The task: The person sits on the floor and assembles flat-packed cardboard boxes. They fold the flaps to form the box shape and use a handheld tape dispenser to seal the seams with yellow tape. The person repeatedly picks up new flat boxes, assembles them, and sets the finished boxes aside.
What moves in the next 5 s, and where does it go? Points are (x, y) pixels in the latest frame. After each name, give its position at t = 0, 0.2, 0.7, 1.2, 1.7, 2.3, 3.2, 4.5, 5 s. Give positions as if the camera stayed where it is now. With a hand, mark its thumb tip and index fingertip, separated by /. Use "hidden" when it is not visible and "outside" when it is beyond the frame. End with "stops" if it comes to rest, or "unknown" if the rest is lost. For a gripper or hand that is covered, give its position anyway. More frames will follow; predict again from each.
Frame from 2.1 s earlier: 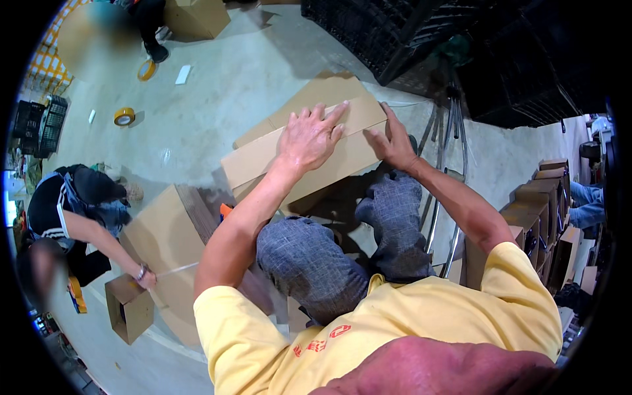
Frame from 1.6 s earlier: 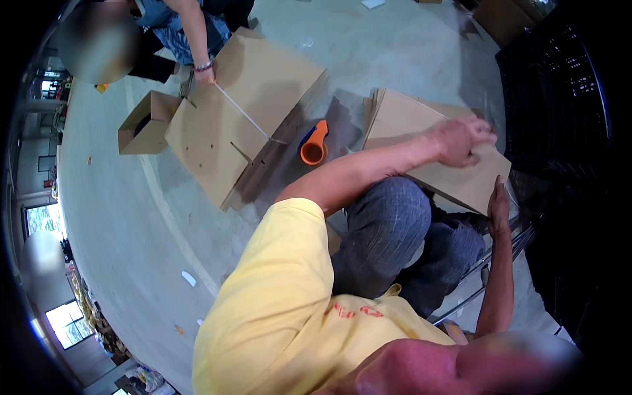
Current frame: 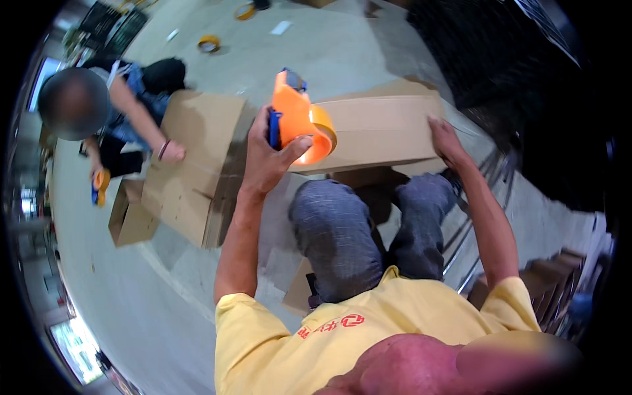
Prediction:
brown cardboard box: (370, 131) (352, 144) (353, 140) (353, 140) (353, 140) (353, 140) (350, 141) (375, 129) (360, 131)
orange and blue tape dispenser: (299, 119) (397, 110) (401, 111) (401, 111) (409, 110) (416, 110) (422, 113) (370, 114) (291, 138)
left hand: (312, 136)/(294, 110) (396, 137)/(381, 101) (394, 131)/(382, 100) (394, 129)/(382, 101) (396, 130)/(401, 92) (396, 127)/(417, 101) (399, 128)/(423, 110) (351, 122)/(370, 108) (279, 147)/(301, 125)
right hand: (428, 117)/(420, 119) (418, 114)/(412, 118) (430, 101)/(424, 107) (433, 98)/(417, 118) (424, 100)/(414, 111) (458, 107)/(453, 119) (395, 135)/(393, 143) (407, 122)/(407, 108) (407, 108)/(403, 108)

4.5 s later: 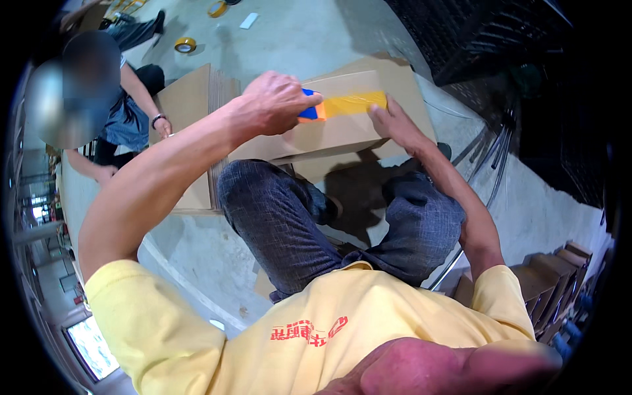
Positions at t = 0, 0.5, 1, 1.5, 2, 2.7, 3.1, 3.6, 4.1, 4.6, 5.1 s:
brown cardboard box: (318, 120) (303, 124) (301, 121) (318, 123) (330, 127) (331, 129) (312, 127) (190, 153) (329, 126) (396, 171) (307, 120)
orange and blue tape dispenser: (310, 106) (237, 137) (217, 145) (250, 144) (261, 148) (253, 172) stops
left hand: (296, 115)/(319, 97) (232, 145)/(253, 121) (227, 156)/(232, 128) (268, 160)/(261, 134) (265, 156)/(277, 142) (256, 136)/(254, 126) (281, 130)/(288, 128) (318, 70)/(303, 52) (322, 81)/(313, 54) (381, 128)/(392, 96) (307, 92)/(310, 76)
right hand: (368, 107)/(374, 92) (369, 92)/(372, 91) (383, 82)/(385, 83) (416, 76)/(418, 75) (426, 73)/(430, 73) (429, 79)/(430, 79) (434, 83)/(431, 83) (353, 69)/outside (440, 146)/(454, 130) (509, 261)/(551, 245) (336, 162)/(312, 118)

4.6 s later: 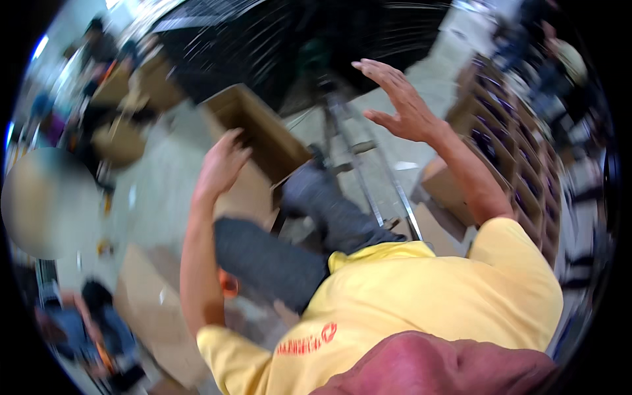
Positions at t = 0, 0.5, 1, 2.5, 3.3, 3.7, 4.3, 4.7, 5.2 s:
brown cardboard box: (255, 150) (214, 182) (191, 201) hidden hidden hidden hidden hidden hidden
strapped bundle of flat cardboard boxes: (163, 311) (163, 311) (163, 311) (174, 326) (171, 318) (188, 316) (179, 321) (175, 335) (189, 327)
left hand: (246, 155)/(238, 138) (202, 182)/(197, 175) (199, 196)/(193, 188) (172, 271)/(149, 277) (205, 328)/(191, 338) (236, 345)/(236, 343) (236, 351)/(234, 341) (251, 378)/(238, 370) (267, 347)/(257, 356)
right hand: (363, 113)/(358, 75) (253, 206)/(217, 194) (218, 229)/(200, 234) unknown

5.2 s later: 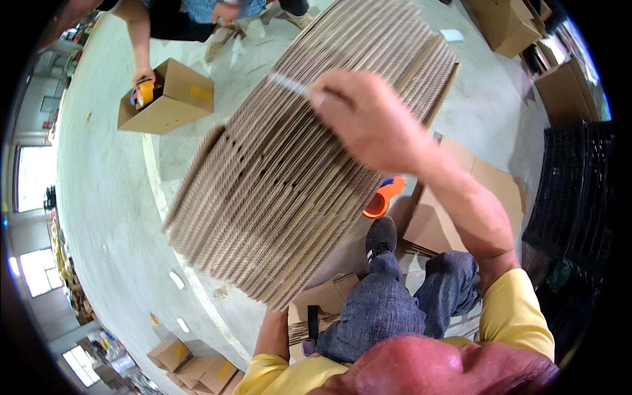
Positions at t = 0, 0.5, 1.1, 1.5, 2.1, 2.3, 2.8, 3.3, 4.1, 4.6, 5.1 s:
strapped bundle of flat cardboard boxes: (306, 158) (314, 154) (258, 116) (255, 122) (293, 142) (303, 139) (292, 135) (285, 130) (298, 151) stops
left hand: (287, 263)/(272, 247) (279, 283)/(261, 274) (179, 180)/(173, 173) (193, 187)/(194, 179) (229, 199)/(232, 201) (240, 207)/(235, 208) (242, 212)/(229, 210) (241, 204)/(228, 206) (250, 212)/(233, 199) (249, 117)/(255, 112) (250, 116)/(254, 118)
right hand: (320, 103)/(320, 115) (286, 176)/(279, 164) (374, 51)/(388, 38) (346, 76)/(355, 68) (383, 98)/(395, 88) (391, 97)/(401, 89) outside (436, 39)/(434, 9) (302, 154)/(304, 146) (297, 160)/(297, 148) (299, 159)/(297, 149)

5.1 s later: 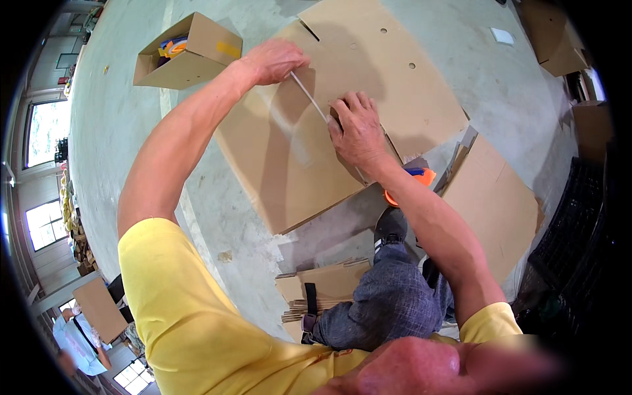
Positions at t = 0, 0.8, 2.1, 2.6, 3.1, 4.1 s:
left hand: (288, 64)/(292, 67) (287, 65)/(291, 68) (291, 73)/(297, 61) (295, 75)/(292, 66) (286, 77)/(284, 69) (297, 80)/(298, 71)
right hand: (334, 121)/(334, 109) (306, 104)/(308, 90) (303, 83)/(303, 81) (306, 79)/(303, 77) (294, 86)/(297, 85) (307, 84)/(306, 80)

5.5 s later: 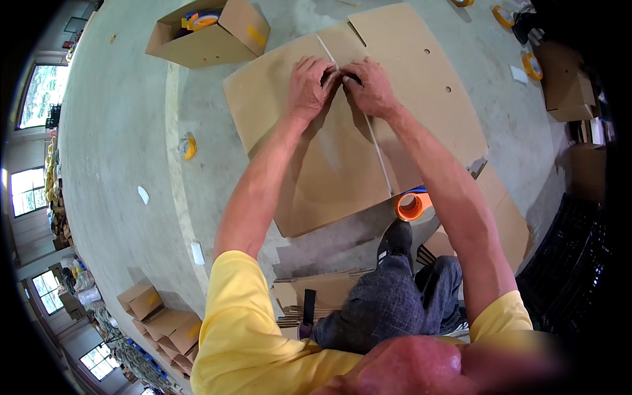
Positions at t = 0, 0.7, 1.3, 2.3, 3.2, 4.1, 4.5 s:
left hand: (337, 74)/(332, 67) (330, 71)/(331, 63) (323, 65)/(333, 56) (324, 70)/(331, 71) (316, 74)/(321, 74) (327, 69)/(329, 58) (335, 70)/(335, 62)
right hand: (345, 81)/(341, 75) (343, 83)/(343, 80) (357, 67)/(358, 59) (336, 73)/(345, 66) (333, 75)/(341, 62) (340, 84)/(342, 80) (343, 79)/(343, 79)

